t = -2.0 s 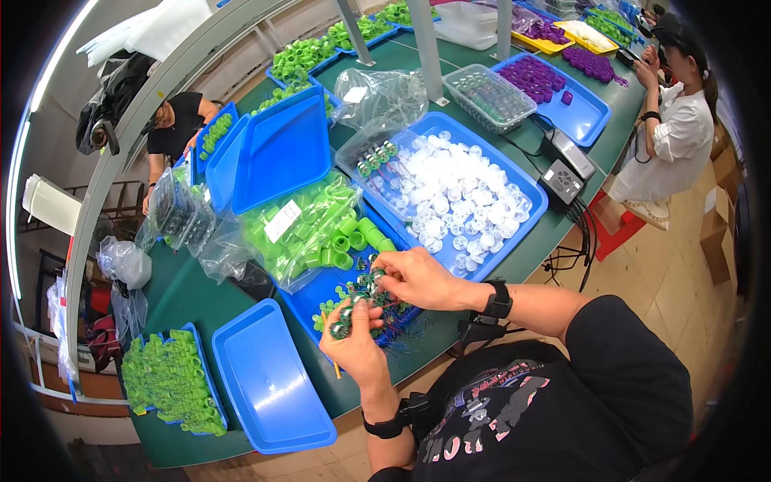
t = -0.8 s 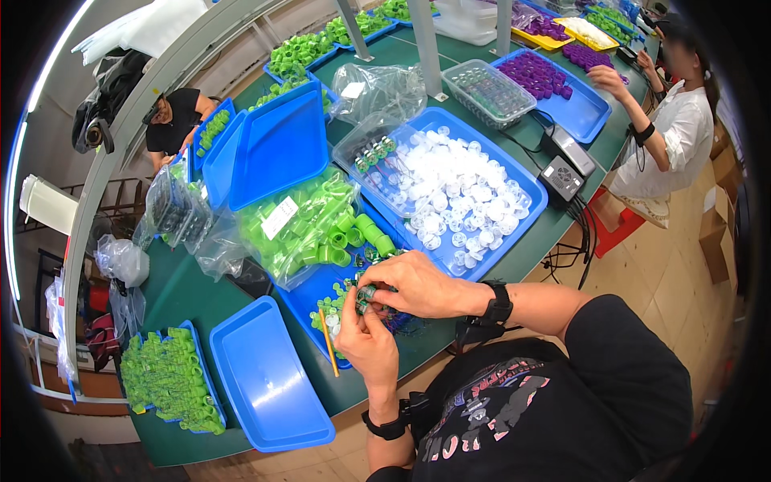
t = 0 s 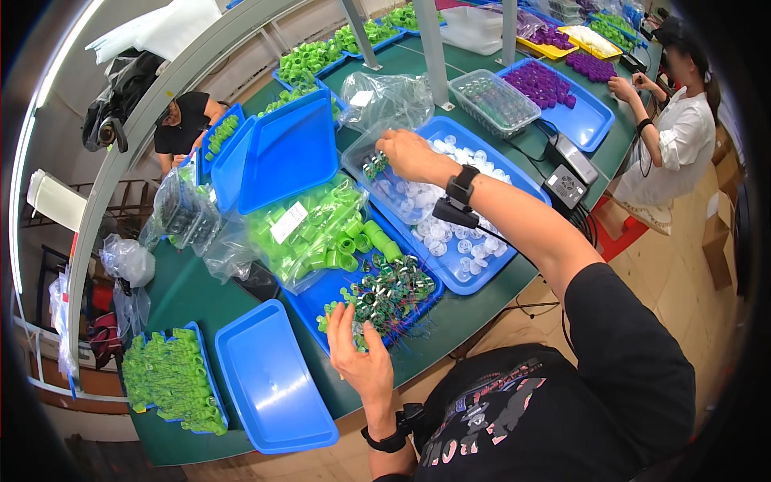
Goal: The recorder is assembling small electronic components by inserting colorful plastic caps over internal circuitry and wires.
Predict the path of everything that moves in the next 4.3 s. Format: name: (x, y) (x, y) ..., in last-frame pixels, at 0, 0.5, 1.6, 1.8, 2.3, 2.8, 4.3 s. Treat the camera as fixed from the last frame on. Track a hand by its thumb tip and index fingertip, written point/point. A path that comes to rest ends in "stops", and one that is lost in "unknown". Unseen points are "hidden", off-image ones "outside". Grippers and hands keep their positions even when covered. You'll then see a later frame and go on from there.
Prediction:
bunch of wired circuit boards: (376, 164) (383, 166) (367, 323) (364, 313) (365, 310) (368, 307) hidden
right hand: (385, 158)/(380, 152) (400, 163)/(400, 162) (382, 309)/(375, 303) (373, 311)/(364, 298) (373, 309)/(372, 303) (372, 314)/(366, 302) (380, 165)/(381, 156)

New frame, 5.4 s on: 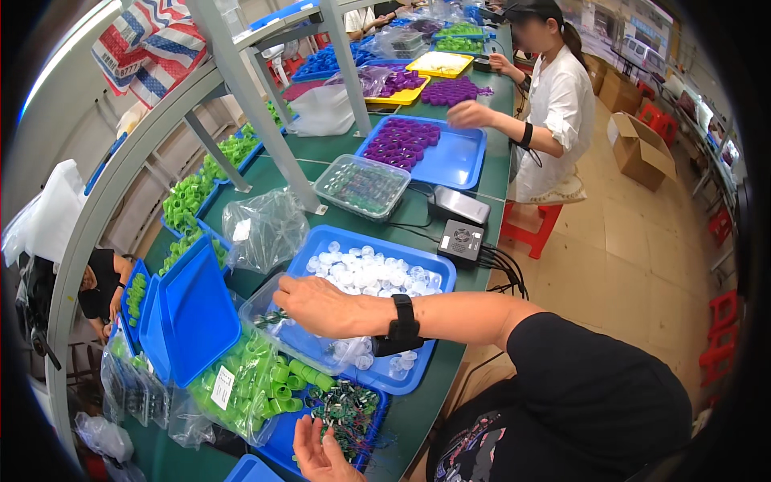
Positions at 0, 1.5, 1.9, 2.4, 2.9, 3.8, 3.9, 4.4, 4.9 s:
clear plastic container: (293, 328) (293, 328) (293, 328) (293, 328) (293, 328) (302, 322) (300, 304) (46, 175) (83, 125)
bunch of wired circuit boards: (272, 318) hidden hidden hidden (313, 457) hidden hidden hidden hidden
left hand: (327, 437)/(301, 422) (300, 459)/(286, 453) (302, 460)/(291, 456) (297, 466)/(270, 458) (308, 464)/(293, 455) (343, 465)/(316, 462) (348, 467)/(322, 465) (354, 467)/(328, 466) outside
right hand: (299, 313)/(291, 306) (304, 460)/(283, 448) (304, 457)/(301, 448) (307, 468)/(286, 454) (319, 456)/(324, 445) (357, 340)/(351, 334) (353, 334)/(352, 332) (74, 264)/(69, 243) (74, 168)/(73, 165)

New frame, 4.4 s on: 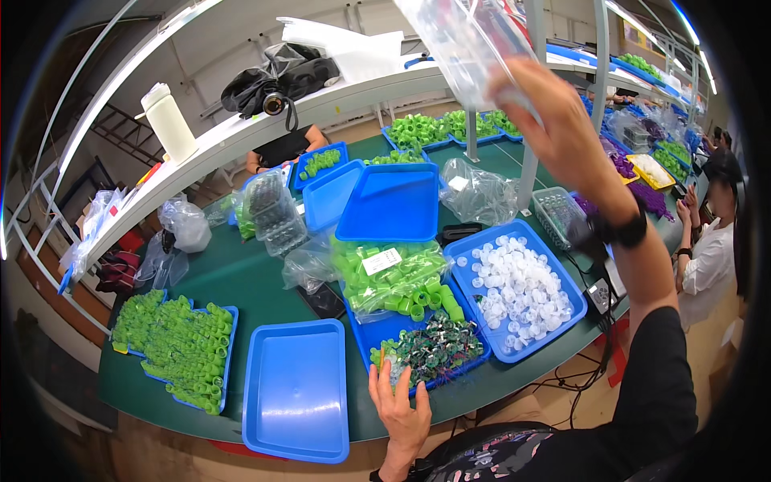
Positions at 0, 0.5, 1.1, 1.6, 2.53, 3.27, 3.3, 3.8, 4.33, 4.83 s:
clear plastic container: (464, 42) (458, 33) (470, 34) (469, 39) (390, 38) (354, 58) (355, 58) (351, 66) hidden hidden
stack of clear plastic containers: (352, 51) (352, 51) (352, 51) (358, 57) (305, 30) (335, 31) (335, 32) (348, 45) hidden hidden
left hand: (420, 387)/(407, 370) (396, 313)/(374, 273) (383, 63)/(359, 38) (367, 56)/(358, 44) outside (352, 2)/outside (357, 5)/(348, 1) (361, 28)/(355, 20) (380, 29)/(372, 16) unknown
right hand: (498, 104)/(500, 94) (463, 55)/(458, 51) (515, 63)/(503, 56) (513, 67)/(498, 57) (410, 35)/(392, 32) (373, 55)/(369, 47) (380, 56)/(377, 49) (409, 67)/(406, 57) (405, 83)/(400, 66) (411, 115)/(412, 96)

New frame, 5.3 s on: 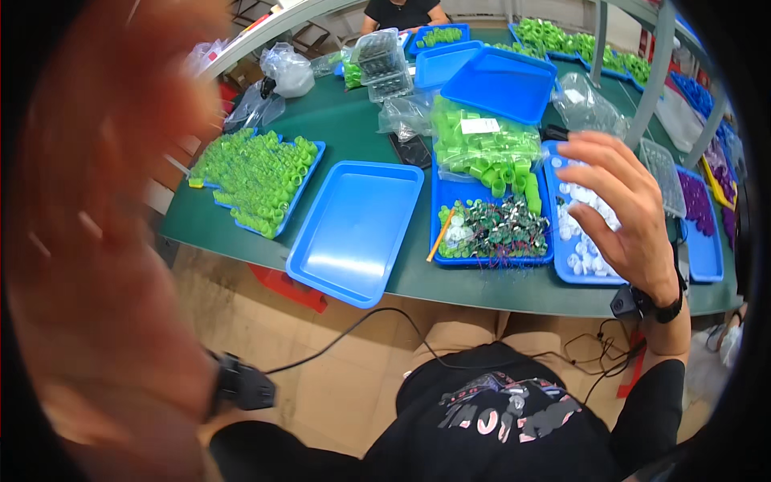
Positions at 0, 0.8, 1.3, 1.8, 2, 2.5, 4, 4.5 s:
small wired circuit board: (549, 198) (549, 198) (557, 190) (566, 182) (561, 198) hidden hidden hidden
orange stick tool: (440, 236) (440, 236) (440, 236) (440, 236) (435, 231) (435, 231) (455, 229) (455, 229)
handful of white plastic caps: hidden hidden hidden hidden hidden hidden (582, 203) (578, 172)
right hand: (575, 208)/(575, 176) (552, 267)/(555, 260) (560, 202)/(558, 190) (572, 184)/(569, 179) (567, 198)/(566, 197) (548, 231)/(549, 215) (578, 213)/(579, 193) (575, 168)/(574, 158)

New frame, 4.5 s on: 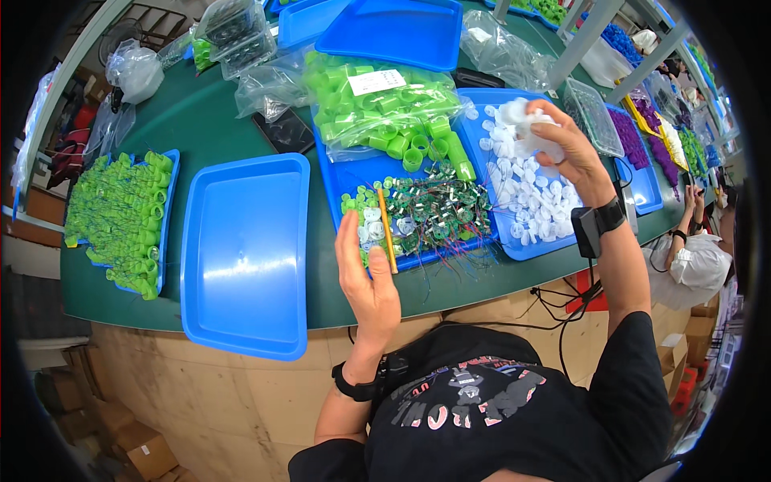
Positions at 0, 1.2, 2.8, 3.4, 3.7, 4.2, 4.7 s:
handful of white plastic caps: (530, 130) (373, 210) stops
translucent white cap: hidden hidden (394, 253) (415, 255) (425, 258) (441, 251) (437, 259)
round circuit board with wires: hidden hidden (457, 229) (464, 217) (478, 200) (454, 249) (446, 257)
empty light blue tray: (246, 255) (245, 254) (253, 272) stops
left hand: (376, 246)/(357, 214) (332, 294)/(311, 276) (384, 252)/(392, 237) (419, 259)/(409, 238) (428, 257)/(417, 235) (443, 256)/(439, 237) (439, 263)/(434, 244)
right hand: (532, 128)/(527, 115) (480, 214)/(468, 205) (480, 218)/(483, 207) (463, 224)/(467, 210) (482, 211)/(476, 203) (461, 248)/(462, 239) (453, 255)/(453, 248)

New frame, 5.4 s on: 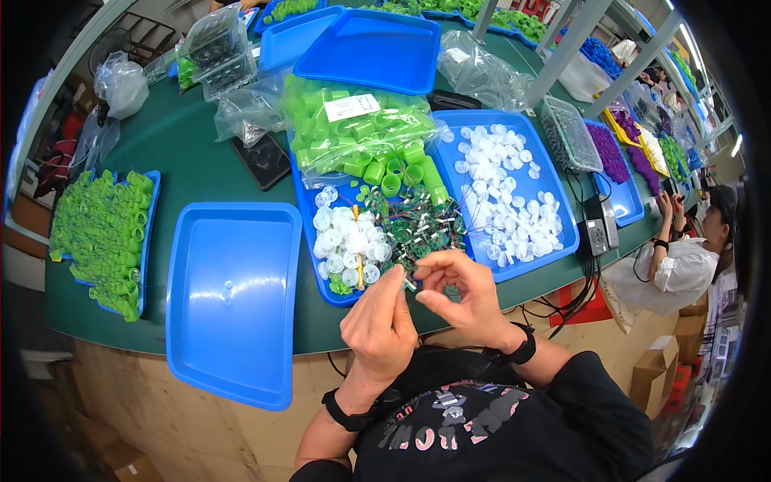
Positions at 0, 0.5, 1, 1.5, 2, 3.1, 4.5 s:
translucent white cap: (404, 281) (457, 265) (474, 213) (379, 252) (343, 288) (353, 285) hidden
round circuit board with wires: (411, 284) (459, 269) (477, 222) (377, 258) (339, 295) (350, 291) (345, 301)
empty dark blue tray: (370, 52) (370, 52) (370, 52) (374, 51) (425, 19) (467, 60) (467, 60)
clear bag of green caps: (359, 124) (359, 124) (359, 124) (359, 124) (359, 124) (347, 117) (378, 122)
left hand: (399, 287)/(399, 268) (440, 272)/(452, 252) (472, 229)/(461, 182) (375, 260)/(376, 231) (340, 299)/(341, 270) (350, 293)/(352, 273) (348, 304)/(348, 280)
right hand: (419, 296)/(419, 270) (464, 261)/(457, 254) (491, 215)/(483, 207) (414, 80)/(433, 70) (475, 59)/(486, 52) (355, 57)/(381, 60) outside/(322, 7)

